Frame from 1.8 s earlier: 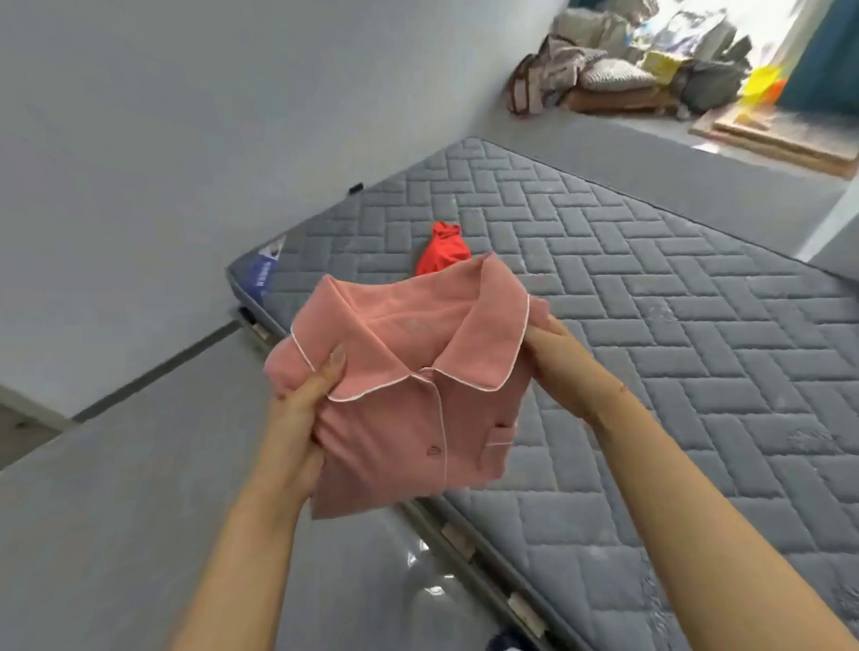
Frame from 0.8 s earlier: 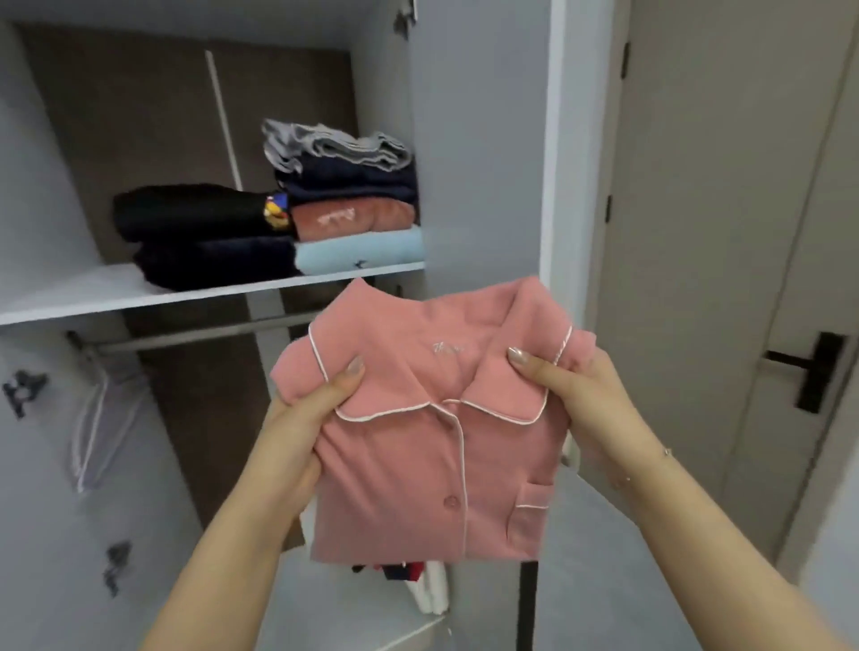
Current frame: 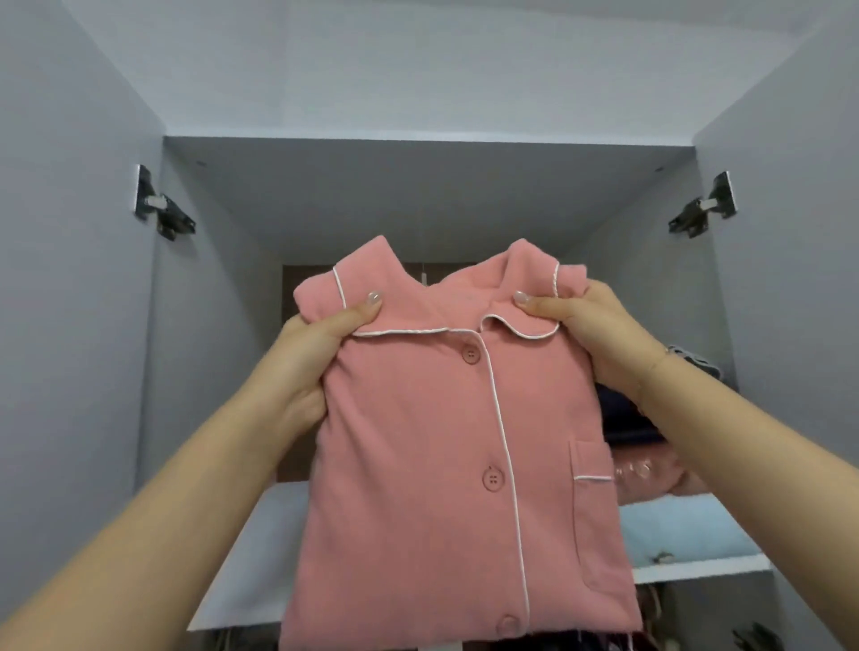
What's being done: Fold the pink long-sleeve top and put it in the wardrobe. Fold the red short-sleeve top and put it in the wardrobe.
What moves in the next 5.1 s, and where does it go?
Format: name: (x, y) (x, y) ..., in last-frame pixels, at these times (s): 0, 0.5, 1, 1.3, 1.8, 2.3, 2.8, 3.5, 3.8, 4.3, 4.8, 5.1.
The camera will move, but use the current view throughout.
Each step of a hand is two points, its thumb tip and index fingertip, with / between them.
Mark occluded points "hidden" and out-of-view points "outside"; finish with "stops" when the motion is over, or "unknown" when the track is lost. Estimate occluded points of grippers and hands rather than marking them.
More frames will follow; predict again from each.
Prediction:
pink long-sleeve top: (456, 456) (439, 428) (402, 411) (398, 414) (407, 431) (395, 447) hidden hidden hidden hidden hidden hidden
right hand: (512, 301)/(510, 297) (447, 388)/(459, 376) (448, 428)/(417, 383) (459, 416)/(418, 379) (485, 459)/(458, 404) outside/(555, 597) unknown

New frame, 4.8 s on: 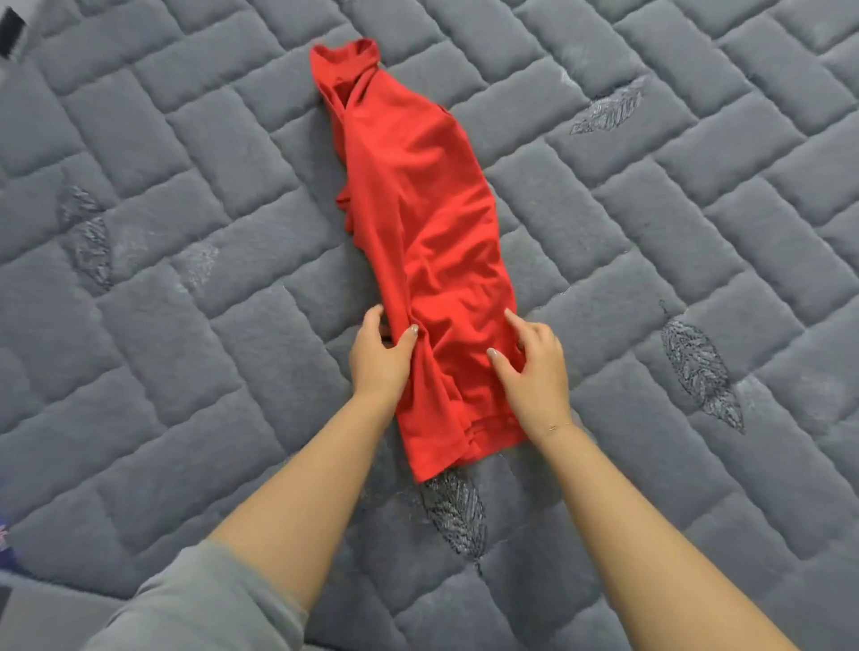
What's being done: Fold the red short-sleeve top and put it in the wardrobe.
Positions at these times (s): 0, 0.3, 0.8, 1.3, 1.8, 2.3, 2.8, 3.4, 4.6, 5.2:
red short-sleeve polo shirt: (429, 262) (434, 285) (454, 405) (447, 440) (484, 466) (479, 461) (724, 551) hidden (536, 393) (638, 453)
left hand: (417, 327)/(395, 310) (407, 406)/(417, 401) (418, 432)/(369, 401) (394, 411)/(380, 382) (470, 458)/(473, 430) (421, 404)/(403, 420) (485, 459)/(497, 422) unknown
right hand: (493, 352)/(504, 314) (514, 437)/(497, 405) (527, 455)/(542, 421) (511, 479)/(503, 473) (614, 448)/(600, 442) (583, 376)/(566, 389) outside unknown

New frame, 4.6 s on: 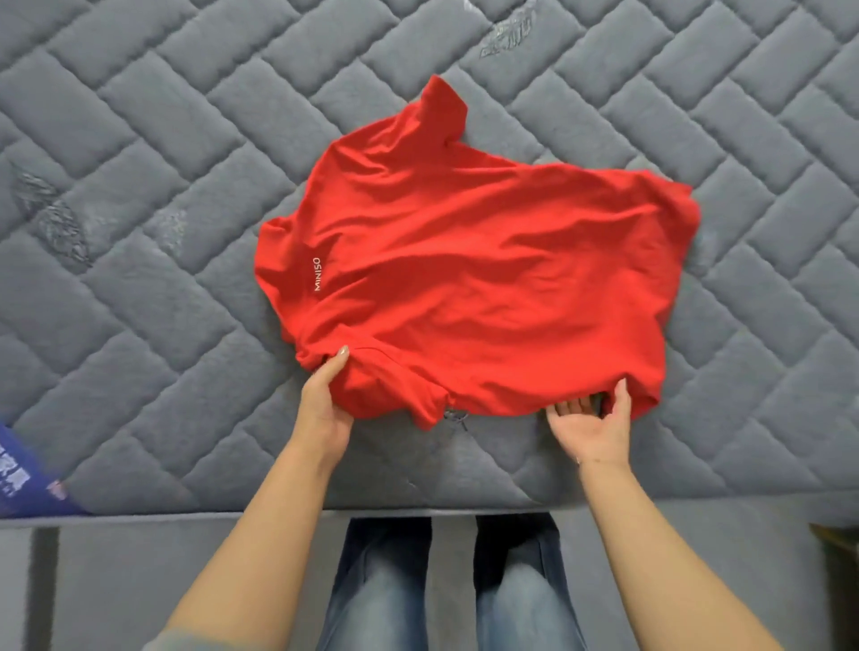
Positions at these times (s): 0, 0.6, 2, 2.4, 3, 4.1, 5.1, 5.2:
red short-sleeve polo shirt: (483, 275) (550, 288) (511, 278) (508, 281) (500, 285) (491, 284) (499, 281) (499, 281)
left hand: (347, 346)/(357, 342) (350, 360)/(340, 337) (339, 368)/(334, 373) (306, 381)/(295, 388) (300, 384)/(301, 395) (392, 340)/(374, 354) (451, 299)/(451, 273) (492, 272)/(494, 250)
right hand: (609, 371)/(586, 370) (747, 312)/(744, 295) (598, 365)/(591, 368) (644, 372)/(631, 375) (682, 385)/(664, 385) (437, 352)/(449, 358) (538, 311)/(536, 296) (580, 288)/(574, 271)

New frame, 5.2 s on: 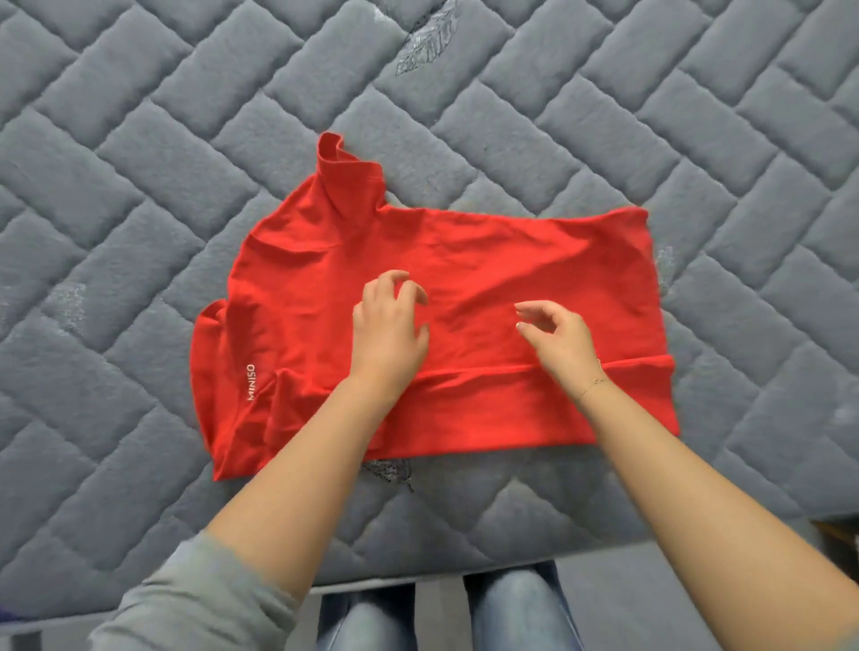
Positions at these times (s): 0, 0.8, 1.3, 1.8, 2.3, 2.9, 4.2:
red short-sleeve polo shirt: (436, 329) (462, 340) (442, 362) (439, 364) (418, 365) (428, 381) (422, 381)
left hand: (419, 326)/(420, 300) (464, 269)/(465, 256) (474, 367)/(477, 350) (380, 229)/(349, 204) (294, 378)/(279, 381) (268, 297)/(264, 276) (252, 384)/(244, 346)
right hand: (520, 331)/(515, 311) (654, 253)/(682, 255) (672, 360)/(647, 339) (423, 284)/(440, 295) (382, 375)/(392, 369) (375, 325)/(373, 318) (378, 367)/(397, 354)

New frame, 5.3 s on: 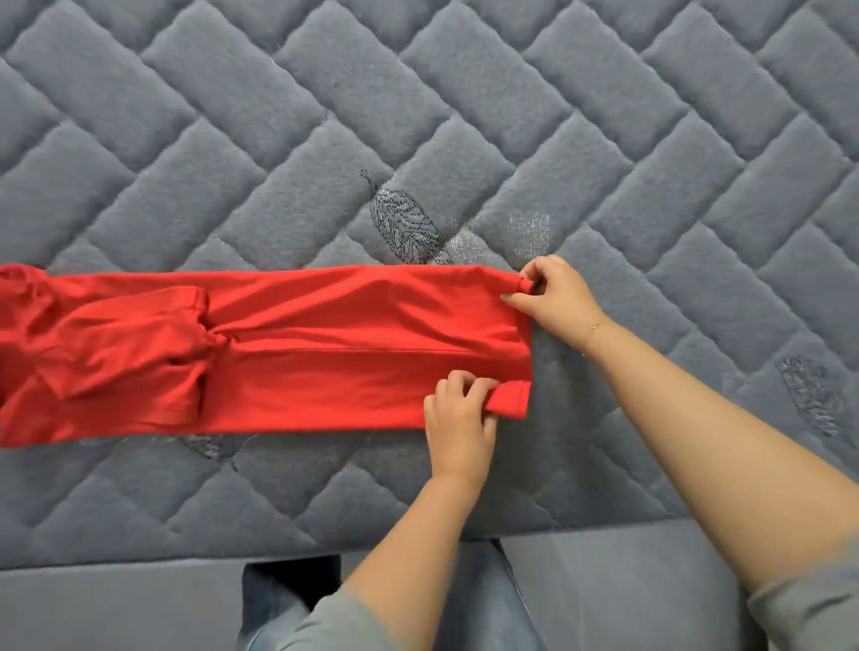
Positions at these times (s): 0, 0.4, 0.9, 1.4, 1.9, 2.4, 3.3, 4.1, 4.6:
red short-sleeve polo shirt: (255, 352) (194, 358) (50, 378) (81, 371) (89, 359) outside (221, 373) (210, 382) (211, 379)
left hand: (487, 421)/(493, 387) (347, 400)/(354, 405) outside (2, 439)/outside outside outside (153, 496)/(153, 516) (120, 316)/(142, 312) (113, 368)/(144, 376)
right hand: (503, 300)/(519, 292) (394, 254)/(375, 236) (5, 285)/outside (20, 296)/(1, 276) (64, 444)/(35, 363) outside (308, 454)/(315, 469) (278, 294)/(277, 310) (283, 350)/(295, 340)

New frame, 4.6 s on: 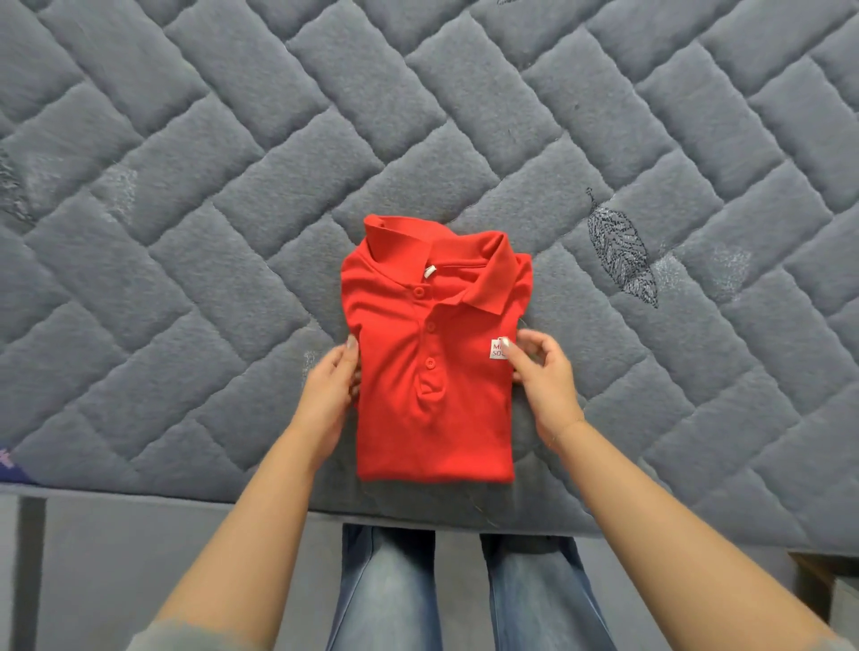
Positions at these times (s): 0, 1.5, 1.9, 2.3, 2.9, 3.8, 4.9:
red short-sleeve polo shirt: (436, 360) (430, 379) (431, 385) (428, 379) (429, 367) (434, 370) (430, 361)
left hand: (356, 338)/(377, 349) (349, 486)/(349, 500) (340, 394)/(373, 397) (341, 369)/(347, 357) (353, 280)/(361, 286) (411, 252)/(365, 245) (358, 257)/(369, 256)
right hand: (502, 343)/(511, 335) (502, 479)/(505, 494) (496, 401)/(492, 396) (490, 351)/(496, 345) (500, 283)/(499, 286) (481, 252)/(495, 252) (462, 251)/(466, 249)

